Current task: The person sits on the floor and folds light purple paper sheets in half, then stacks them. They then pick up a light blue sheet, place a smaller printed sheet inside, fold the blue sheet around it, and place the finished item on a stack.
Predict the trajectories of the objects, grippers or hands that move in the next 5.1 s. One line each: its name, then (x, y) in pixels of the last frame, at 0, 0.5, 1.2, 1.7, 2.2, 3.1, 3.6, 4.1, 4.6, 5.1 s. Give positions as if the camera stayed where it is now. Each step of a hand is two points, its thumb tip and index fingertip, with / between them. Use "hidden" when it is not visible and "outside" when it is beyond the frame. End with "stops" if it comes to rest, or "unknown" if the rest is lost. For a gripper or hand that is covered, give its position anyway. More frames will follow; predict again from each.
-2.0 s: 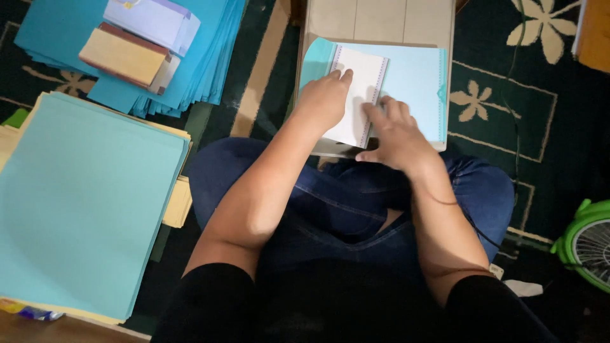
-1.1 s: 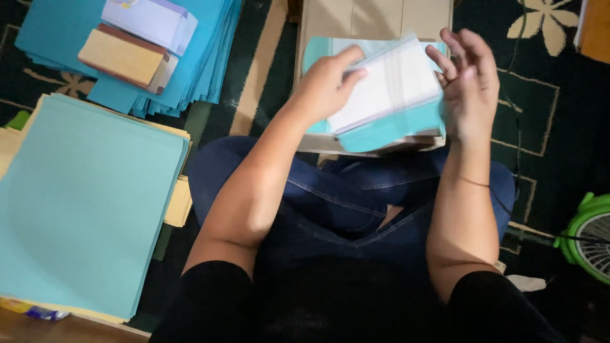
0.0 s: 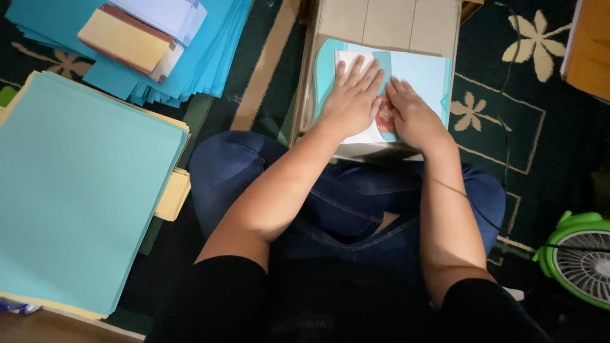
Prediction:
teal and white printed invitation card: (367, 97) (364, 100) (369, 98) (375, 103) (386, 97) (368, 95) (371, 104) (441, 47) outside (403, 7)
left hand: (383, 98)/(383, 70) (374, 94)/(379, 70) (373, 95)/(378, 70) (384, 99)/(384, 106) (384, 97)/(399, 102) (378, 92)/(375, 64) (381, 129)/(378, 88) (372, 57)/(379, 47) (382, 30)/outside (355, 17)/outside
right hand: (394, 109)/(388, 83) (393, 114)/(385, 85) (383, 78)/(378, 52) (425, 101)/(424, 80) (430, 98)/(415, 95) (383, 78)/(381, 52) (391, 133)/(392, 106) (434, 87)/(456, 61) (430, 29)/(442, 20) (449, 12)/(448, 14)

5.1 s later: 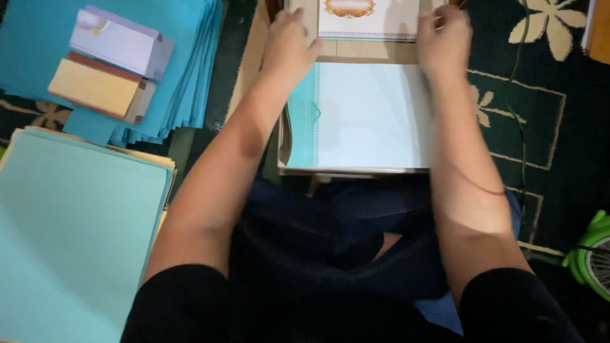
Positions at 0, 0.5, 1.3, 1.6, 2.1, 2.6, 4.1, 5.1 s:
teal and white printed invitation card: (362, 116) (362, 116) (362, 116) (362, 116) (362, 116) (362, 116) (362, 126) (337, 126)
left hand: (321, 35)/(301, 8) (319, 125)/(281, 121) (302, 130)/(271, 107) (299, 137)/(276, 113) (302, 125)/(273, 108) (293, 121)/(277, 113) (348, 111)/(362, 133) (330, 128)/(305, 83)
right hand: (429, 14)/(429, 15) (435, 113)/(428, 131) (418, 124)/(445, 105) (412, 128)/(436, 111) (422, 126)/(448, 107) (416, 126)/(437, 110) (383, 168)/(369, 140) (376, 156)/(363, 133)

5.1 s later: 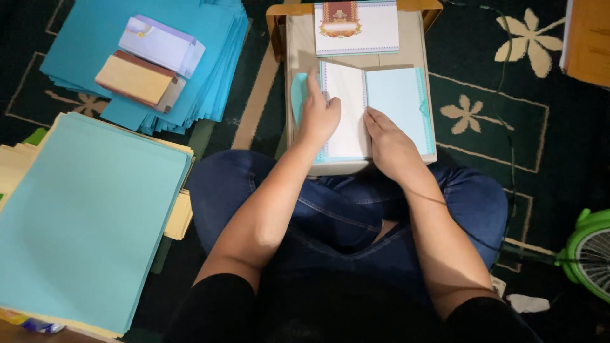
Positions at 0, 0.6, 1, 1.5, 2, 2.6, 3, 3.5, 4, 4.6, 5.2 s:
teal and white printed invitation card: (343, 111) (342, 116) (338, 117) (339, 117) (336, 116) (312, 149) (355, 111) (344, 123) (333, 127) (337, 122) (335, 127)
left hand: (337, 106)/(317, 69) (346, 110)/(346, 86) (345, 108)/(345, 84) (337, 111)/(337, 80) (348, 131)/(370, 121) (338, 160)/(341, 121) (326, 91)/(332, 71) (341, 114)/(347, 95) (347, 118)/(344, 90) (345, 112)/(345, 85) (345, 119)/(342, 92)
right hand: (376, 135)/(365, 116) (359, 102)/(353, 76) (372, 148)/(362, 124) (369, 141)/(373, 124) (392, 132)/(385, 125) (396, 129)/(387, 122) (420, 111)/(405, 117) (389, 130)/(387, 120) (366, 140)/(355, 126) (360, 114)/(349, 91) (380, 151)/(364, 132)

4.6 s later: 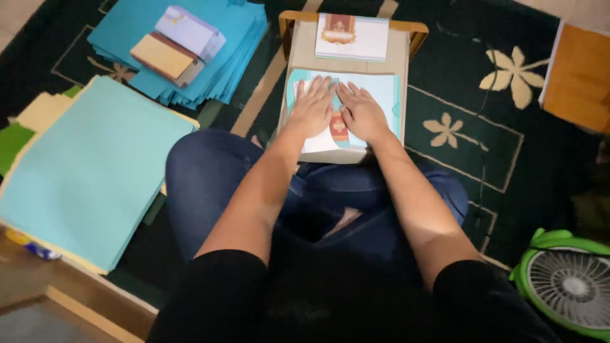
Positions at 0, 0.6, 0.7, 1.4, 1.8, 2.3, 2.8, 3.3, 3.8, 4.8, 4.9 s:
teal and white printed invitation card: (324, 115) (321, 118) (321, 121) (322, 117) (320, 116) (324, 115) (327, 111) (319, 115) (321, 117) (351, 95) (352, 89)
left hand: (331, 107)/(335, 85) (330, 113)/(331, 90) (336, 121)/(331, 95) (325, 113)/(323, 90) (325, 117)/(325, 94) (333, 115)/(345, 109) (332, 111)/(340, 112) (326, 107)/(327, 89) (325, 110)/(325, 89) (307, 97)/(311, 98) (307, 92)/(312, 89)
right hand: (343, 109)/(337, 89) (353, 140)/(342, 124) (349, 136)/(339, 116) (341, 119)/(333, 98) (343, 141)/(334, 116) (373, 106)/(366, 100) (367, 110)/(361, 102) (340, 132)/(337, 117) (329, 104)/(329, 82) (369, 106)/(386, 86) (374, 96)/(384, 77)

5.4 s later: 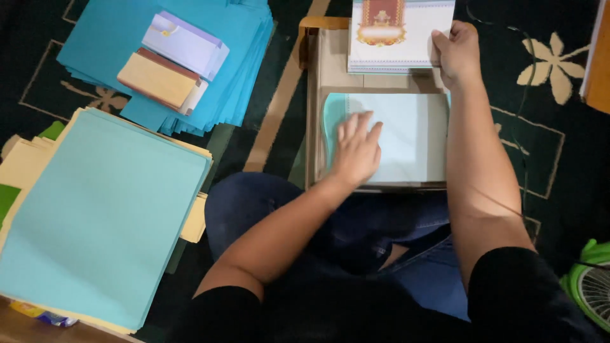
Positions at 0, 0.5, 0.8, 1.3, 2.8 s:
teal and white printed invitation card: (400, 30) (391, 47) stops
teal and white printed invitation card: (391, 137) (391, 137) (391, 137) (401, 161) (354, 152)
left hand: (376, 146)/(381, 125) (392, 158)/(393, 130) (396, 168)/(398, 136) (394, 145)/(397, 139) (379, 145)/(376, 117)
right hand: (433, 29)/(431, 26) (449, 63)/(463, 49) (446, 145)/(461, 139) (458, 170)/(417, 147) (398, 141)/(388, 119)

